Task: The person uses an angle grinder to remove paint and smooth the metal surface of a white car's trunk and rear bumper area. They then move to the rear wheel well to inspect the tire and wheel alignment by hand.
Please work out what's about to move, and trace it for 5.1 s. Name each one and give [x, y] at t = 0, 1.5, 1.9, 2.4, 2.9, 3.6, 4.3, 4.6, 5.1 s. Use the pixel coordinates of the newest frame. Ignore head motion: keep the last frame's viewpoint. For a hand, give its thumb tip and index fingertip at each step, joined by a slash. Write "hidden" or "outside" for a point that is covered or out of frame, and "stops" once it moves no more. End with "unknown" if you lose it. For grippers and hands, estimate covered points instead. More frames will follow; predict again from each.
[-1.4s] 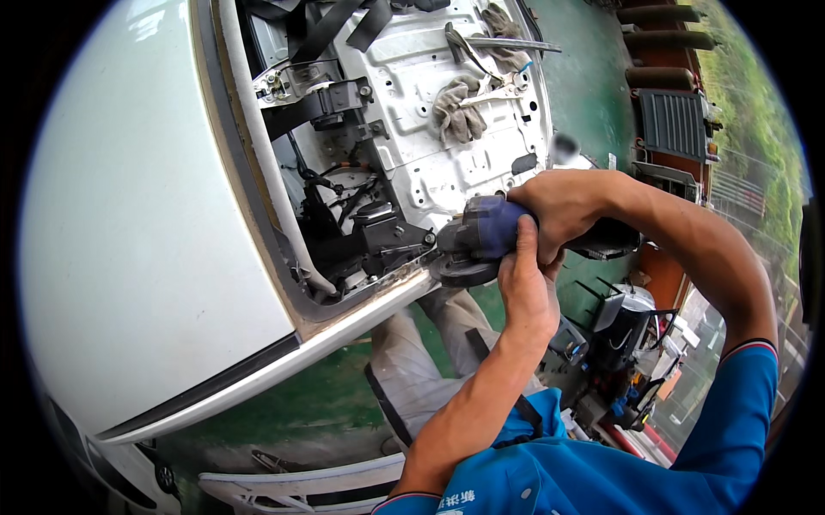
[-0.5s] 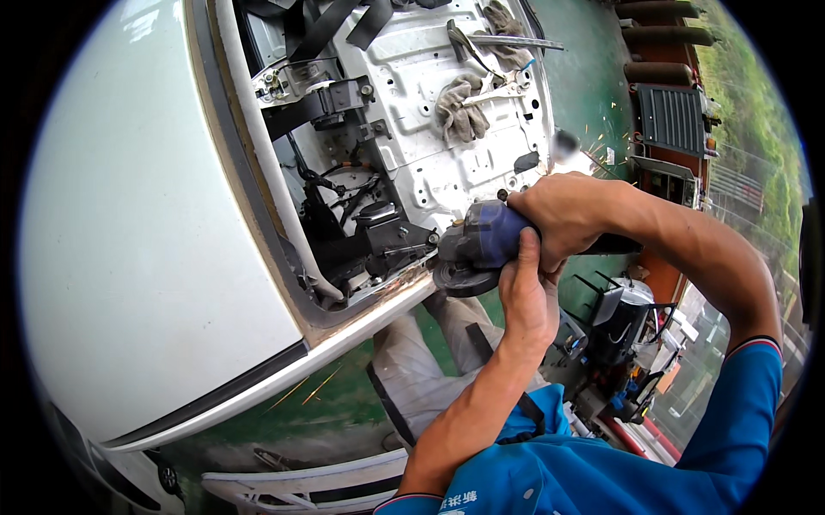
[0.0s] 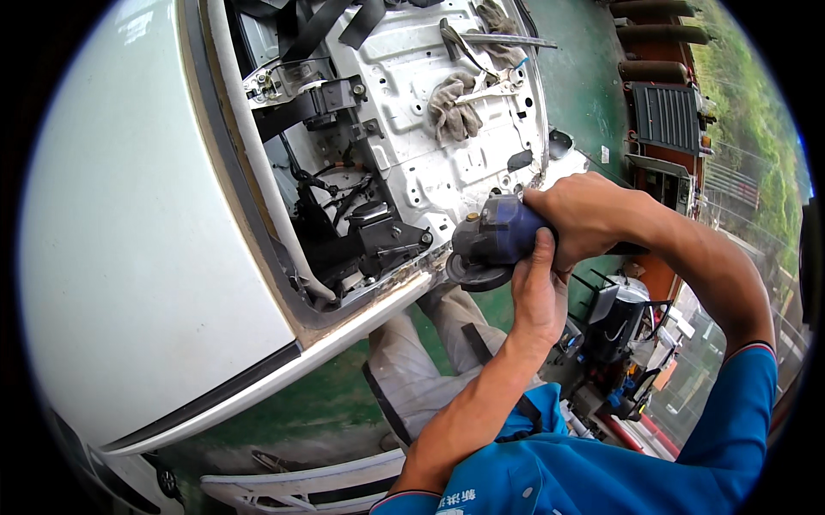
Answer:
blue and black angle grinder: [518, 229] [485, 234] [492, 240] [496, 240] [504, 236] [507, 239] [515, 238] [544, 232] [532, 242]
left hand: [534, 233]/[555, 219] [501, 226]/[523, 224] [512, 239]/[532, 230] [516, 241]/[536, 232] [525, 243]/[542, 239] [526, 247]/[540, 241] [535, 248]/[546, 242] [568, 246]/[570, 245] [552, 251]/[565, 247]
right hand: [567, 261]/[556, 216] [537, 256]/[520, 224] [540, 274]/[527, 223] [540, 278]/[529, 225] [547, 278]/[538, 225] [547, 284]/[537, 229] [547, 284]/[545, 229] [567, 276]/[568, 224] [566, 287]/[563, 235]

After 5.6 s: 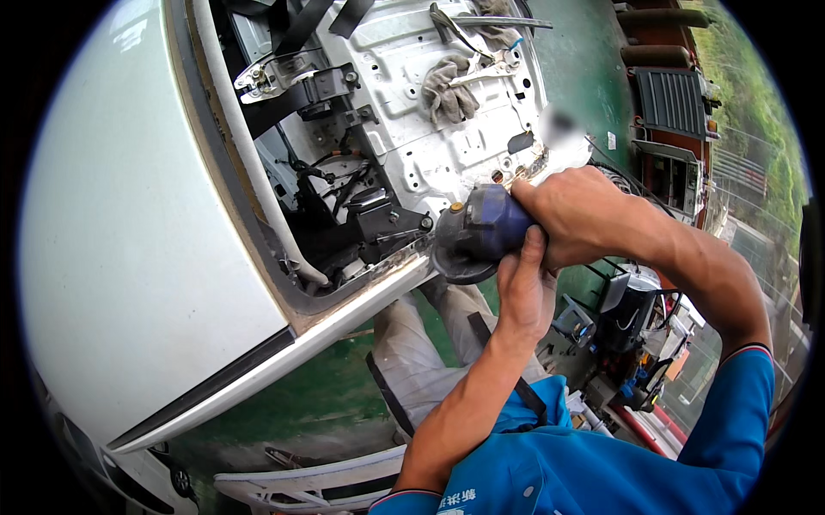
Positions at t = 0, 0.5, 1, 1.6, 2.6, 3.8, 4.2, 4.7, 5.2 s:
blue and black angle grinder: [508, 221] [507, 219] [518, 214] [486, 216] [604, 176] [644, 195] [623, 242] [587, 229] [585, 210]
left hand: [526, 229]/[545, 211] [520, 228]/[543, 206] [536, 221]/[556, 204] [503, 208]/[525, 201] [406, 281]/[390, 258] [371, 217]/[340, 201] [423, 258]/[407, 270] [423, 265]/[400, 278] [363, 289]/[353, 291]
right hand: [556, 245]/[546, 205] [554, 239]/[545, 204] [567, 249]/[556, 202] [542, 242]/[523, 201] [599, 216]/[604, 181] [640, 205]/[635, 194] [617, 244]/[613, 240] [590, 230]/[582, 226] [588, 205]/[578, 203]

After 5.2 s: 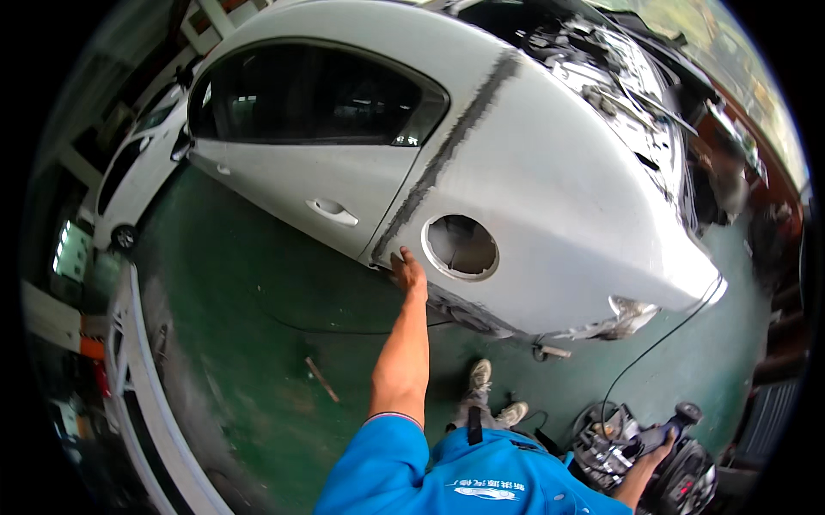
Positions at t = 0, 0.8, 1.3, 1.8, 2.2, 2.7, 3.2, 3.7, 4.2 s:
blue and black angle grinder: [665, 435] [677, 413] [676, 405] [683, 384] [696, 358] [696, 341] [695, 363] [696, 362] [706, 368]
left hand: [401, 247]/[388, 256] [377, 261]/[386, 259] [413, 291]/[423, 289] [472, 384]/[466, 396] [569, 361]/[556, 364] [655, 293]/[636, 276] [628, 239]/[607, 213] [538, 127]/[493, 114] [573, 123]/[560, 95]
right hand: [673, 427]/[662, 423] [687, 398]/[679, 396] [685, 393]/[675, 391] [688, 384]/[674, 381] [702, 355]/[691, 354] [703, 336]/[691, 336] [700, 357]/[689, 359] [702, 358]/[691, 360] [712, 362]/[700, 363]

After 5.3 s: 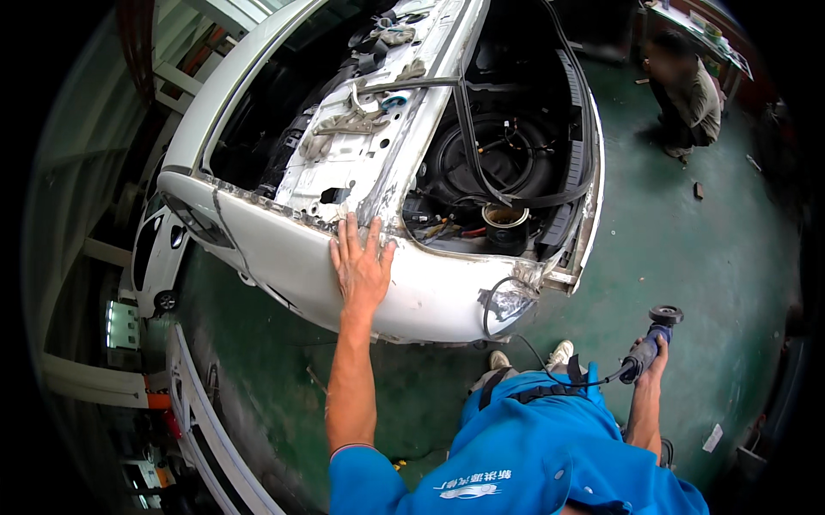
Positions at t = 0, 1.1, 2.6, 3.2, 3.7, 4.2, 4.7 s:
blue and black angle grinder: [654, 342] [595, 158] [442, 216] stops
left hand: [392, 246]/[377, 220] [604, 202]/[583, 177] [458, 221]/[473, 206] stops
right hand: [662, 335]/[646, 338] [595, 186]/[600, 147] [470, 237]/[456, 204] [471, 235]/[454, 201] [470, 239]/[450, 198] [472, 236]/[449, 197] [471, 236]/[455, 202]

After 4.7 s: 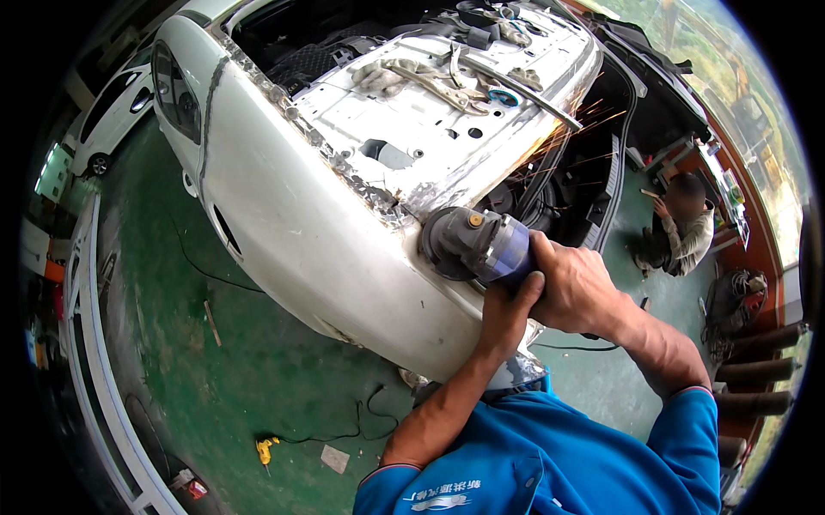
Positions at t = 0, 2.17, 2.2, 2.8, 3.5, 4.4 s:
blue and black angle grinder: [512, 252] [511, 252] [510, 252] [509, 254] [509, 255] [534, 248]
right hand: [536, 295]/[539, 252] [539, 293]/[539, 250] [538, 293]/[539, 250] [537, 294]/[537, 251] [534, 296]/[541, 256] [553, 298]/[556, 247]

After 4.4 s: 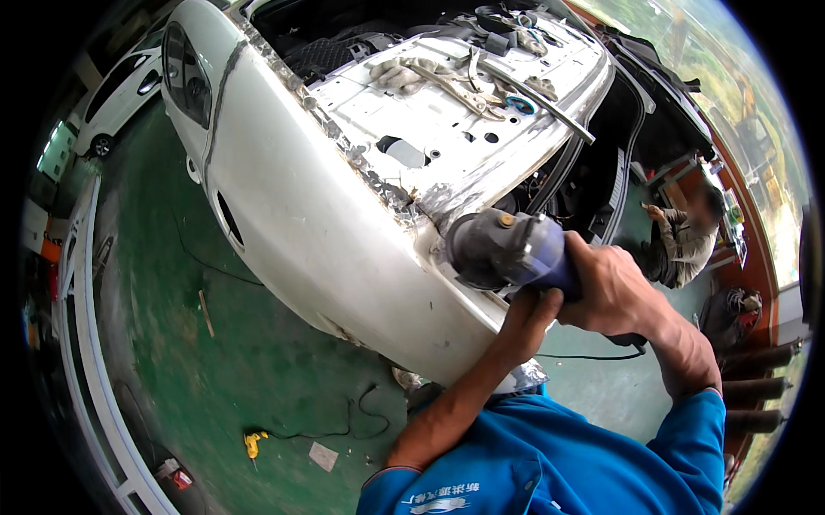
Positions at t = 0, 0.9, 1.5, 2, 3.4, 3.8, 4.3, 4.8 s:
blue and black angle grinder: [545, 255] [522, 248] [625, 251] [644, 323] [619, 342] stops
left hand: [554, 290]/[558, 267] [544, 273]/[549, 251] [590, 340]/[588, 299] [536, 282]/[528, 263] [442, 221]/[430, 222] [456, 217]/[449, 211] [474, 204]/[471, 197] [471, 209]/[469, 194]
right hand: [562, 305]/[567, 255] [556, 289]/[550, 242] [612, 291]/[624, 241] [632, 343]/[635, 319] [616, 356]/[612, 342] stops

